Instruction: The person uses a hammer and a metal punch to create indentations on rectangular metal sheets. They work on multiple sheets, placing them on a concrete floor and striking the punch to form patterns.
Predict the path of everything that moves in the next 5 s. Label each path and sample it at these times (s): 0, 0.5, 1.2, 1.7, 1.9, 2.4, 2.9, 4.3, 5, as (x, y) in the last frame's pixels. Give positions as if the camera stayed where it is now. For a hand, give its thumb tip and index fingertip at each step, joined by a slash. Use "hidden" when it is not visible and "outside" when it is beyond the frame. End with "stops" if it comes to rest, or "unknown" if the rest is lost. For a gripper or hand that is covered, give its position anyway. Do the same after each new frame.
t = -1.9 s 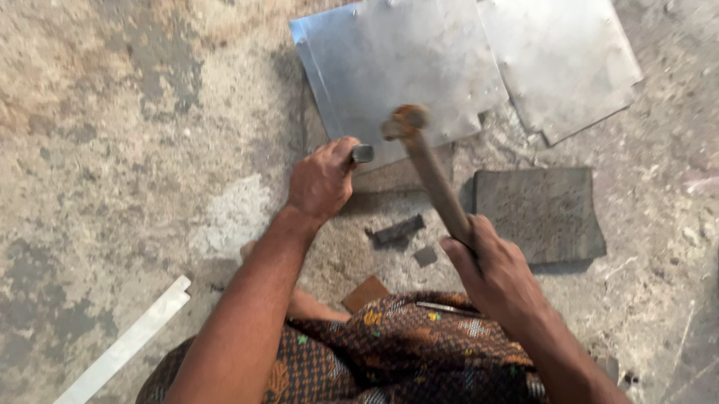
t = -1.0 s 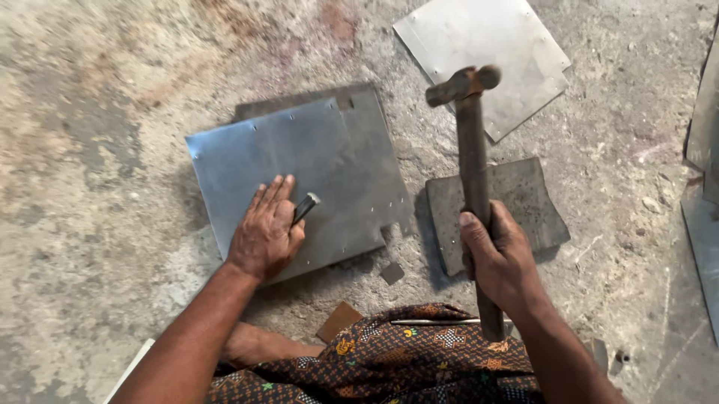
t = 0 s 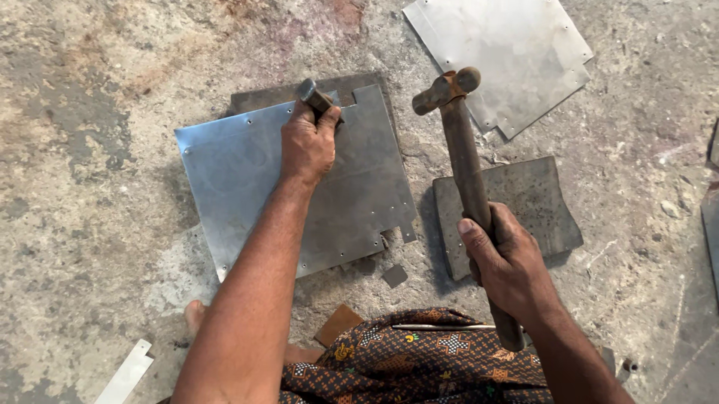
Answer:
ball-peen hammer: (470, 180) (461, 179) (436, 160) (490, 194) (484, 188) (456, 161) (482, 157) (441, 169) (390, 228)
steel chisel punch: (321, 103) (324, 105) (348, 102) (355, 96) (356, 97) (370, 99) (359, 87) (211, 148) (205, 163)
notched metal sheet with punched holes: (294, 182) (294, 182) (294, 182) (294, 182) (294, 182) (294, 182) (294, 182) (296, 192) (352, 202)
left hand: (336, 108)/(329, 103) (339, 108)/(333, 108) (357, 113)/(342, 95) (368, 103)/(356, 102) (369, 102)/(357, 99) (378, 109)/(362, 92) (373, 94)/(367, 93) (239, 144)/(224, 146) (233, 156)/(230, 154)
right hand: (464, 222)/(469, 230) (458, 227)/(461, 228) (445, 210)/(458, 208) (484, 247)/(490, 253) (477, 242)/(484, 244) (445, 214)/(468, 194) (471, 206)/(481, 198) (438, 221)/(451, 219) (394, 261)/(415, 254)

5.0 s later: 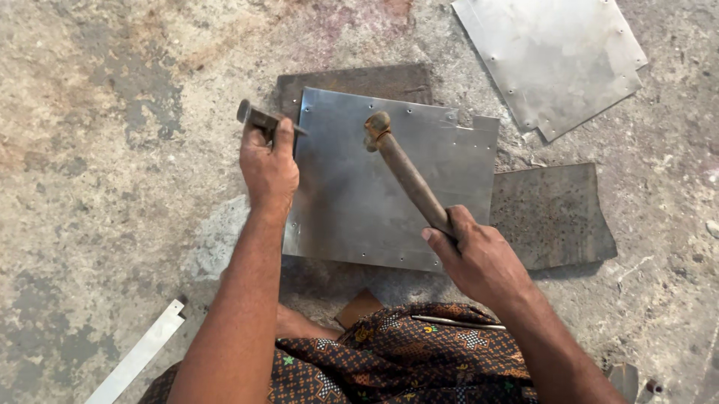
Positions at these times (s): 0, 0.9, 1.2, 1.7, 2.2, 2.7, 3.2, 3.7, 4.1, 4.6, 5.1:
ball-peen hammer: (427, 202) (428, 197) (432, 164) (444, 177) (626, 306) (594, 298) (627, 331) (628, 325) stops
steel chisel punch: (267, 120) (247, 103) (250, 102) (254, 110) (246, 207) (250, 319) stops
notched metal sheet with punched holes: (389, 182) (400, 166) (400, 166) (400, 166) (400, 166) (376, 157) (345, 136) (335, 185) (377, 251) (433, 273) (395, 218)
left hand: (289, 121)/(285, 120) (300, 104)/(291, 92) (303, 103)/(296, 92) (308, 108)/(295, 98) (243, 208)/(226, 200) (378, 266)/(395, 213) (333, 221)/(360, 185) (250, 269)/(233, 249) (280, 377)/(276, 351) outside (254, 362)/outside
right hand: (428, 233)/(448, 231) (423, 225)/(447, 232) (427, 213)/(440, 216) (438, 233)/(461, 232) (614, 342)/(645, 331) (584, 335)/(616, 319) (618, 395)/(634, 372) outside outside outside/(634, 401) (658, 399)/(621, 359)

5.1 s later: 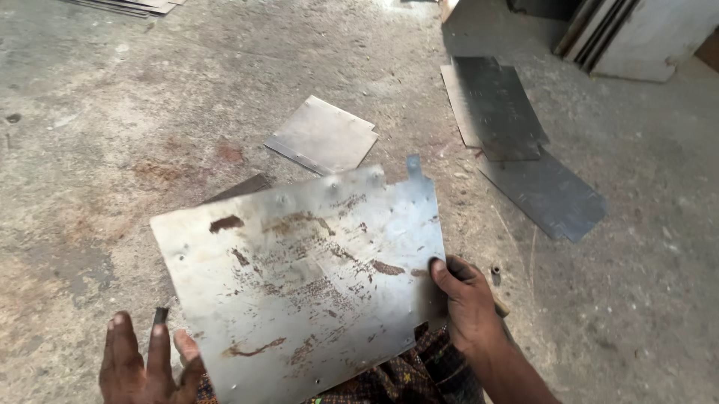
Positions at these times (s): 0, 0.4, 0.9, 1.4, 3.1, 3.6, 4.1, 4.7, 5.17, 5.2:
notched metal sheet with punched holes: (309, 283) (283, 322) (268, 344) (253, 349) (339, 138) stops
long metal sheet with rusty edge: (546, 193) (546, 193) (546, 193) (546, 193) (556, 155) (566, 181) (598, 173) (482, 182) (284, 208) (282, 208)
left hand: (183, 337)/(154, 322) outside/(212, 354) (157, 384)/(138, 363) (174, 385)/(164, 366) unknown
right hand: (434, 261)/(426, 261) (428, 277)/(413, 259) (424, 297)/(415, 325) (376, 346)/(362, 335) (583, 215)/(603, 215) (598, 224)/(626, 232) (589, 221)/(585, 229) (421, 210)/(419, 214) (377, 176)/(379, 179) (371, 175)/(374, 178)

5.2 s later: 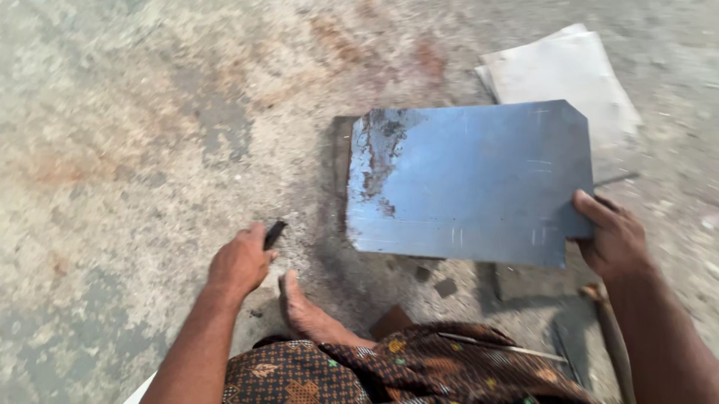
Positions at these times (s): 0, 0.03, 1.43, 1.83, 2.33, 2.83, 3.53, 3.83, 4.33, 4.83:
ball-peen hammer: (612, 348) (612, 348) (711, 346) (520, 260) (435, 270) (427, 281) (454, 266) (431, 269) (467, 249) (449, 253)
steel chisel punch: (272, 236) (272, 236) (334, 205) (334, 207) (347, 208) (349, 211) (353, 217) (365, 230) (338, 196) (346, 199)
long metal sheet with rusty edge: (470, 182) (463, 177) (397, 164) stops
left hand: (275, 249)/(257, 237) (275, 251)/(258, 239) (342, 213)/(339, 210) (343, 215)/(340, 212) (351, 219)/(345, 206) (360, 221)/(358, 207) (364, 226)/(360, 211) (368, 232)/(365, 221) (350, 202)/(349, 202) (358, 208)/(357, 202)
right hand: (587, 195)/(576, 194) (575, 186)/(566, 186) (698, 387)/outside (533, 331)/(555, 316) (458, 302)/(475, 283) (447, 311)/(464, 295) (467, 301)/(483, 282) (449, 304)/(465, 293) (476, 289)/(493, 275) (461, 290)/(476, 270)

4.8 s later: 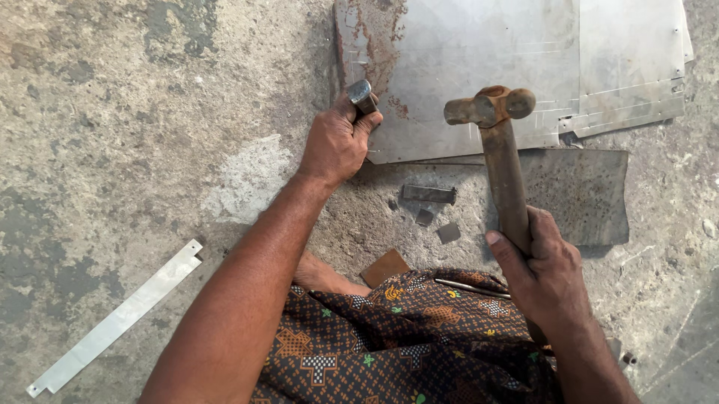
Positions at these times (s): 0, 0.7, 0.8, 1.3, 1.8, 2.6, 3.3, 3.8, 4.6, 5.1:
ball-peen hammer: (508, 196) (473, 195) (484, 200) (489, 178) (502, 163) (475, 161) (474, 158) (436, 83) (458, 145) (396, 78)
steel chisel punch: (364, 101) (408, 147) (408, 142) (364, 111) outside outside outside outside (308, 27) (334, 35)
left hand: (379, 115)/(378, 108) (404, 151)/(412, 133) (403, 152)/(399, 142) (376, 118)/(365, 107) outside (344, 2)/(343, 3) (347, 3)/outside (342, 7)/(341, 1) (320, 43)/(320, 35) (330, 47)/(325, 22)
right hand: (494, 235)/(511, 214) (474, 234)/(492, 221) (475, 226)/(495, 211) (479, 212)/(496, 197) (485, 198)/(504, 179) (462, 193)/(481, 184) (456, 187)/(472, 185) (421, 122)/(446, 111) (436, 185)/(455, 182) (401, 125)/(426, 115)

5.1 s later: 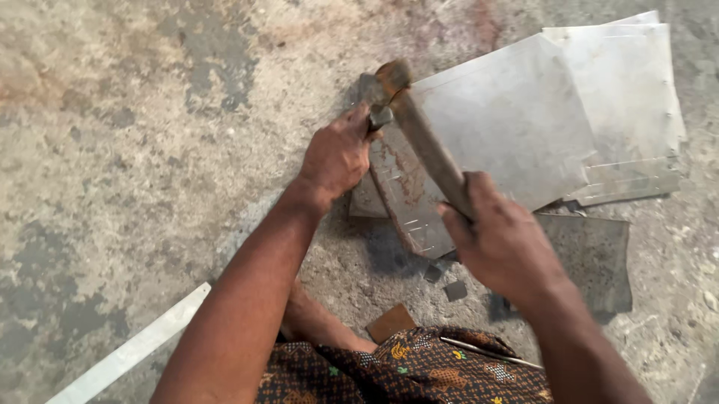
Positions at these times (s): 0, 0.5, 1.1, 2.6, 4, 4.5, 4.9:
ball-peen hammer: (443, 168) (534, 266) (564, 254) (541, 203) (636, 282) (597, 254) (572, 239)
steel chisel punch: (377, 119) (405, 128) (416, 117) (465, 141) (181, 165) (407, 56) (442, 39)
long metal sheet with rusty edge: (474, 146) (474, 146) (474, 146) (474, 146) (310, 144) (326, 139) (326, 139)
left hand: (374, 129)/(369, 107) (412, 141)/(410, 134) (420, 135)/(413, 118) (433, 149)/(452, 127) (195, 178)/(182, 168) (431, 70)/(424, 64) (451, 51)/(439, 22)
right hand: (448, 211)/(468, 202) (520, 300)/(525, 292) (541, 289)/(544, 275) (523, 241)/(549, 231) (619, 286)/(603, 277) (577, 272)/(563, 262) (555, 267)/(543, 258)

